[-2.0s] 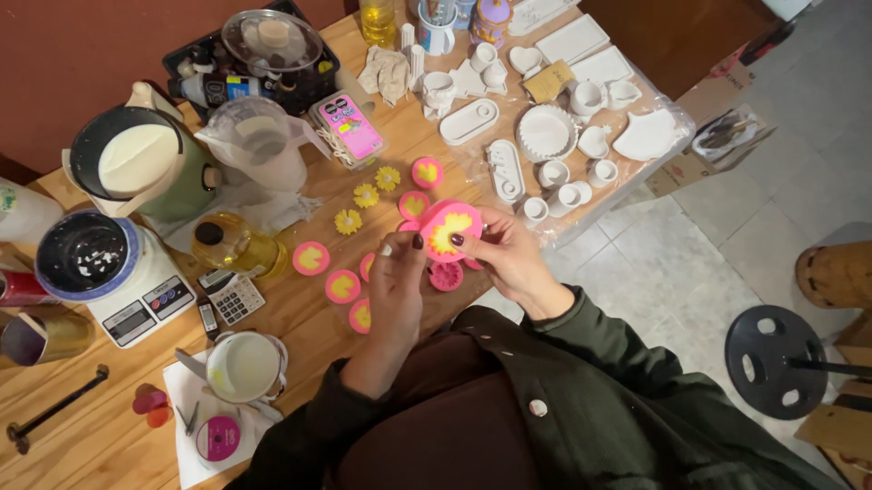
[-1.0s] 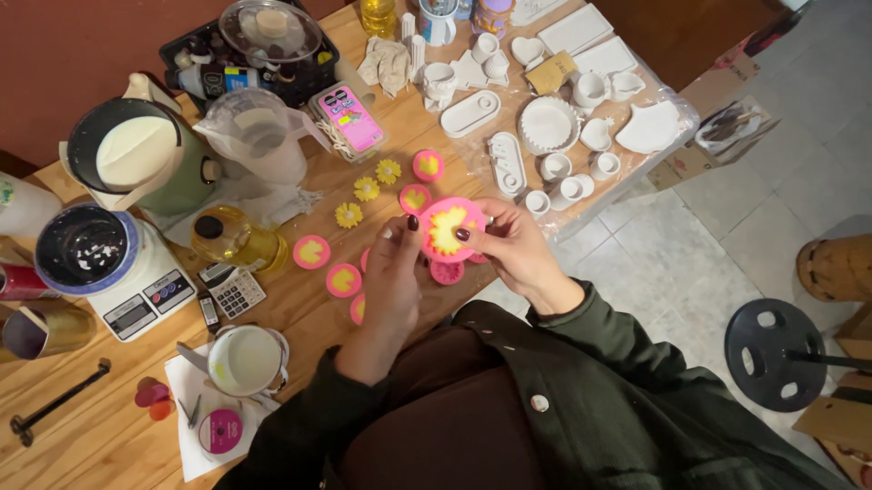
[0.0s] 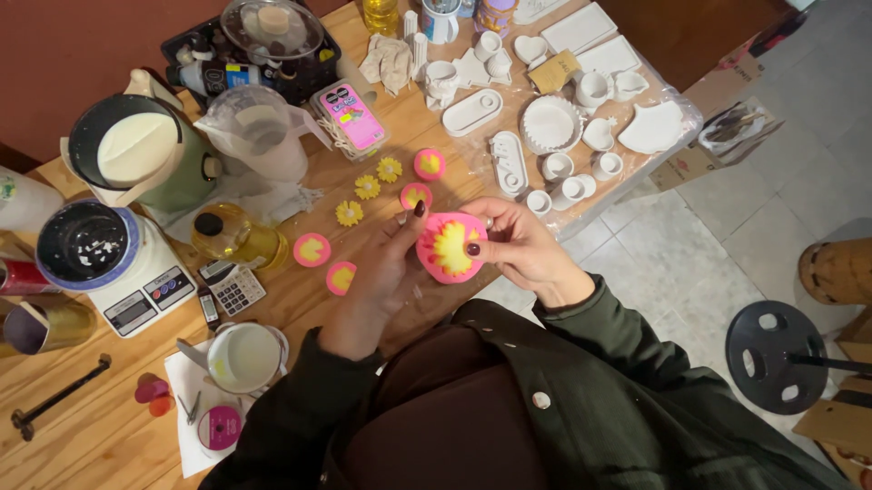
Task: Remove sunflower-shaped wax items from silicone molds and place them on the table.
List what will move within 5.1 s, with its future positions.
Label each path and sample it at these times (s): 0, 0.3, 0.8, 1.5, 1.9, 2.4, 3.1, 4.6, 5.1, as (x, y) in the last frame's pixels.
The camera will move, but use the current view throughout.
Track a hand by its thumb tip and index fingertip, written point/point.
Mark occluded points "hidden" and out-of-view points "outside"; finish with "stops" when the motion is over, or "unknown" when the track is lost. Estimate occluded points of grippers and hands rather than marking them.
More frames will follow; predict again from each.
pink silicone mold: (451, 246) (455, 217) (457, 241) (452, 238) (435, 220) (440, 215) (421, 216) (407, 238) (407, 238)
yellow wax sunflower: (452, 246) (454, 218) (457, 242) (451, 237) (440, 222) (453, 219) (450, 211) (407, 206) (360, 217)
left hand: (418, 211)/(432, 220) (423, 216)/(429, 221) (429, 216)/(444, 222) (415, 226)/(441, 219) (413, 224)/(423, 215) (424, 225)/(431, 210) (398, 214)/(411, 216) (425, 301)/(430, 302) (353, 341)/(366, 354)
right hand: (472, 248)/(459, 215) (471, 227)/(464, 203) (475, 245)/(457, 205) (483, 211)/(458, 209) (479, 223)/(484, 192) (448, 241)/(462, 189) (456, 232)/(455, 196) (423, 204)/(419, 198) (365, 203)/(363, 201)

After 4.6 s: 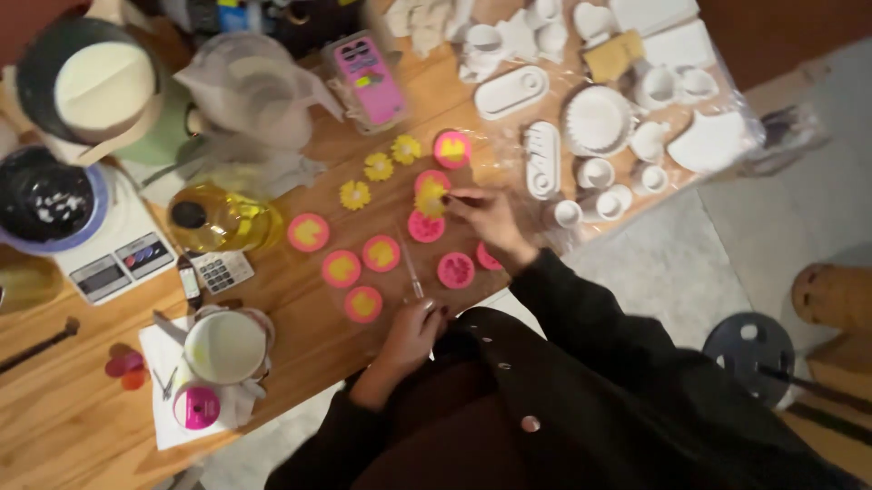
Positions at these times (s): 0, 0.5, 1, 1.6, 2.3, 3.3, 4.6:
yellow wax sunflower: (431, 199) (374, 196) (393, 194) stops
pink silicone mold: (452, 148) (452, 148) (449, 154) (451, 227) (466, 257) (473, 279) (467, 246)
yellow wax sunflower: (452, 147) (452, 147) (449, 154) (451, 228) (467, 260) (473, 283) (467, 249)
left hand: (439, 311)/(444, 311) (356, 342)/(368, 355) (359, 326)/(370, 333) (431, 260)/(431, 246) (440, 301)/(440, 282) (447, 324)/(454, 308) (439, 286)/(447, 277)
right hand: (451, 202)/(446, 194) (382, 184)/(379, 180) (441, 167)/(440, 123) (458, 281)/(481, 211) (506, 305)/(493, 252) (504, 308)/(489, 287) (492, 301)/(490, 254)

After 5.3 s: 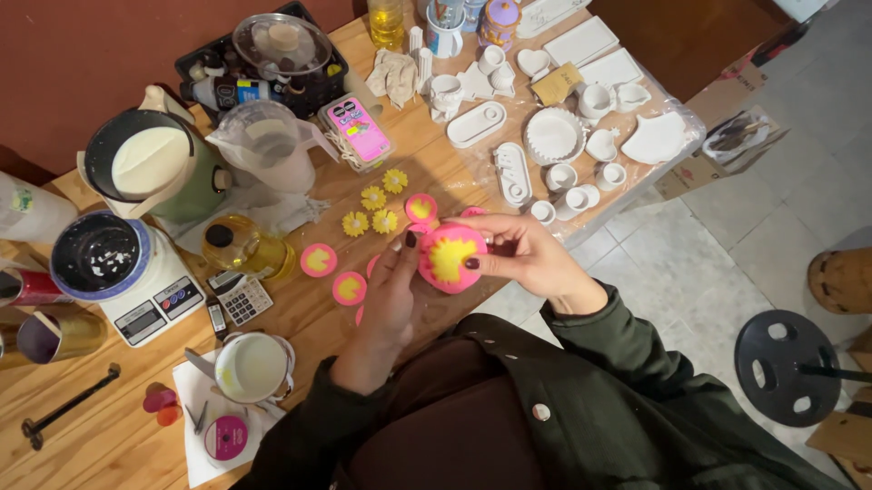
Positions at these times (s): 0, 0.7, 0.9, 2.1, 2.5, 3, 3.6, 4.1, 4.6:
pink silicone mold: (451, 259) (460, 248) (462, 255) (460, 247) (463, 258) (458, 255) (431, 221) (433, 225) (400, 222)
yellow wax sunflower: (451, 257) (456, 251) (457, 257) (458, 249) (460, 259) (455, 254) (438, 222) (446, 233) (468, 216)
left hand: (407, 238)/(427, 225) (431, 240)/(437, 237) (424, 238)/(442, 235) (419, 238)/(433, 226) (428, 249)/(435, 236) (419, 246)/(445, 236) (425, 237)/(416, 210) (416, 234)/(420, 215) (380, 232)/(374, 220)
right hand: (470, 266)/(451, 224) (477, 262)/(461, 214) (480, 268)/(460, 221) (480, 262)/(470, 237) (485, 261)/(470, 233) (491, 229)/(475, 219) (439, 260)/(452, 208) (438, 253)/(450, 206) (482, 231)/(473, 198)

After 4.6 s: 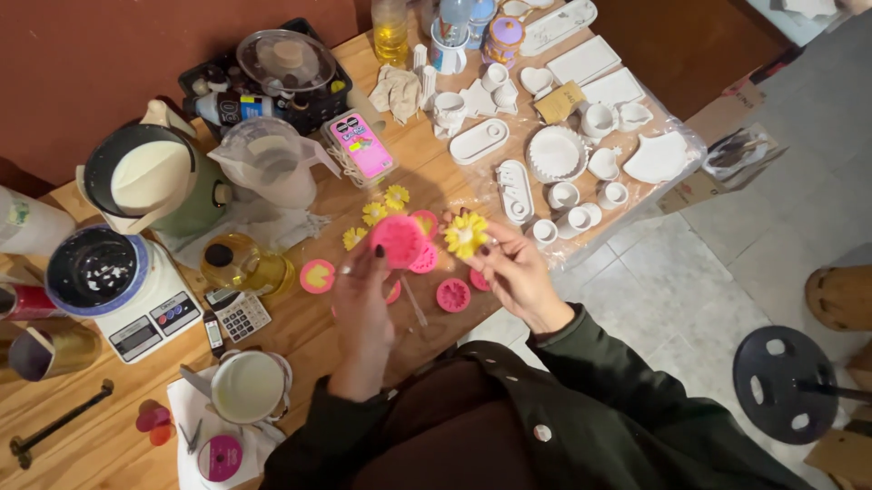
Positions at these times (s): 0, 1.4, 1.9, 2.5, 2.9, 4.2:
pink silicone mold: (396, 242) (380, 283) (437, 200) (451, 199) stops
yellow wax sunflower: (466, 234) (415, 178) stops
pink silicone mold: (392, 290) (392, 290) (392, 290) (376, 293) (401, 281) (430, 277)
yellow wax sunflower: hidden (361, 277) (361, 277) (358, 286) (385, 285) (427, 284)
left hand: (377, 253)/(371, 240) (363, 296)/(355, 284) (329, 322)/(328, 314) (312, 356)/(336, 359) (371, 303)/(366, 294) (405, 307)/(399, 292)
right hand: (481, 253)/(471, 220) (416, 209)/(407, 205) (446, 195)/(446, 190) (363, 303)/(346, 266) (372, 313)/(374, 251) (445, 295)/(437, 276)

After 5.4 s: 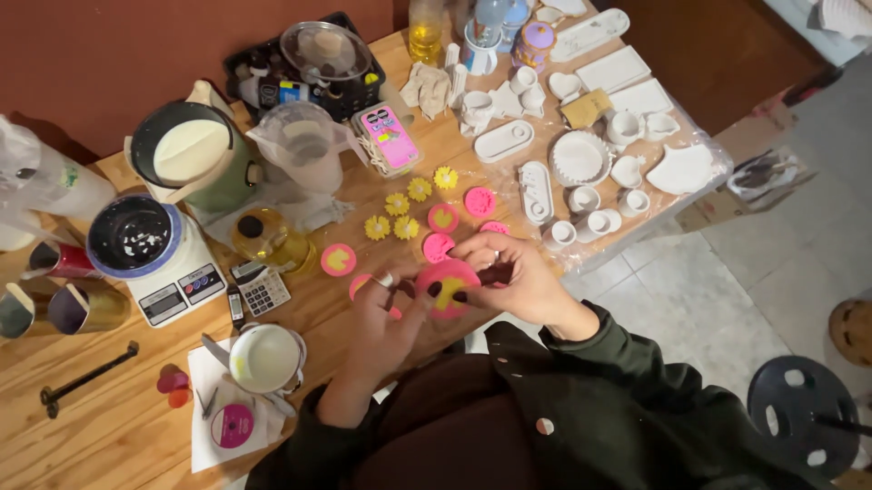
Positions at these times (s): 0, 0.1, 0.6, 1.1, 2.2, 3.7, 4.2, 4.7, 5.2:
pink silicone mold: (447, 289) (447, 286) (449, 271) (472, 258) (497, 266) (457, 273) (449, 275) stops
yellow wax sunflower: (448, 293) (445, 288) (445, 274) (473, 260) (496, 267) (456, 275) (449, 275) stops
left hand: (436, 291)/(432, 276) (428, 283)/(431, 271) (411, 272)/(417, 264) (454, 258)/(449, 249) (472, 261)/(477, 253) (423, 263)/(431, 248) (419, 260)/(433, 243) (414, 262)/(427, 245) (411, 263)/(420, 256)
right hand: (467, 297)/(454, 261) (467, 291)/(457, 266) (468, 270)/(453, 241) (486, 263)/(475, 244) (507, 285)/(506, 263) (491, 279)/(483, 262) (486, 261)/(471, 252) (484, 281)/(468, 267) (471, 261)/(455, 245)

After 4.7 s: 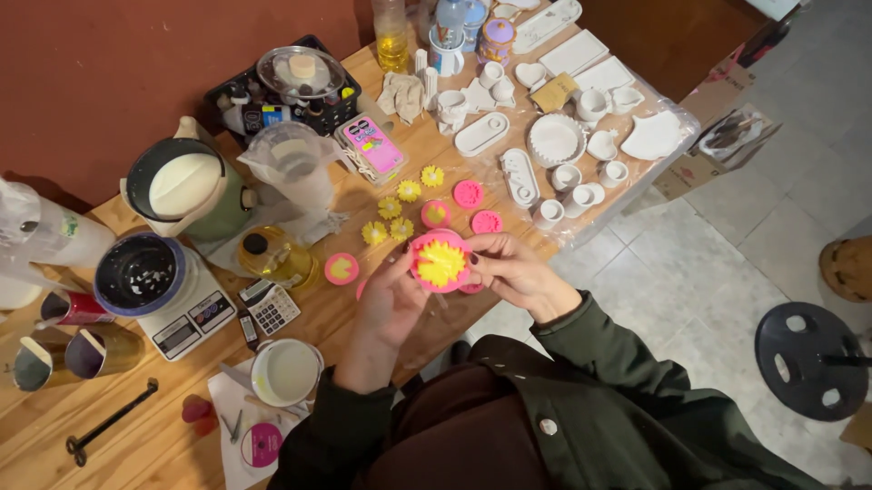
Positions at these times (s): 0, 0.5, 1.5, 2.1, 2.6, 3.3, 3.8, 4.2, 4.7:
pink silicone mold: (440, 260) (437, 262) (425, 255) (418, 259) (411, 258) (409, 262) (405, 267) (404, 266) (405, 290)
yellow wax sunflower: (440, 263) (437, 261) (425, 255) (431, 259) (424, 255) (421, 262) (421, 265) (422, 266) (475, 240)
left hand: (406, 251)/(416, 233) (403, 254)/(411, 247) (397, 259)/(398, 244) (404, 268)/(399, 254) (402, 272)/(387, 260) (393, 268)/(384, 256) (392, 269)/(385, 257) (393, 268)/(376, 263) (395, 279)/(396, 275)
right hand: (475, 259)/(458, 249) (461, 243)/(443, 231) (454, 237)/(449, 224) (428, 275)/(430, 241) (422, 274)/(428, 235) (414, 285)/(417, 237) (421, 286)/(418, 247) (418, 285)/(425, 248) (474, 259)/(477, 227)

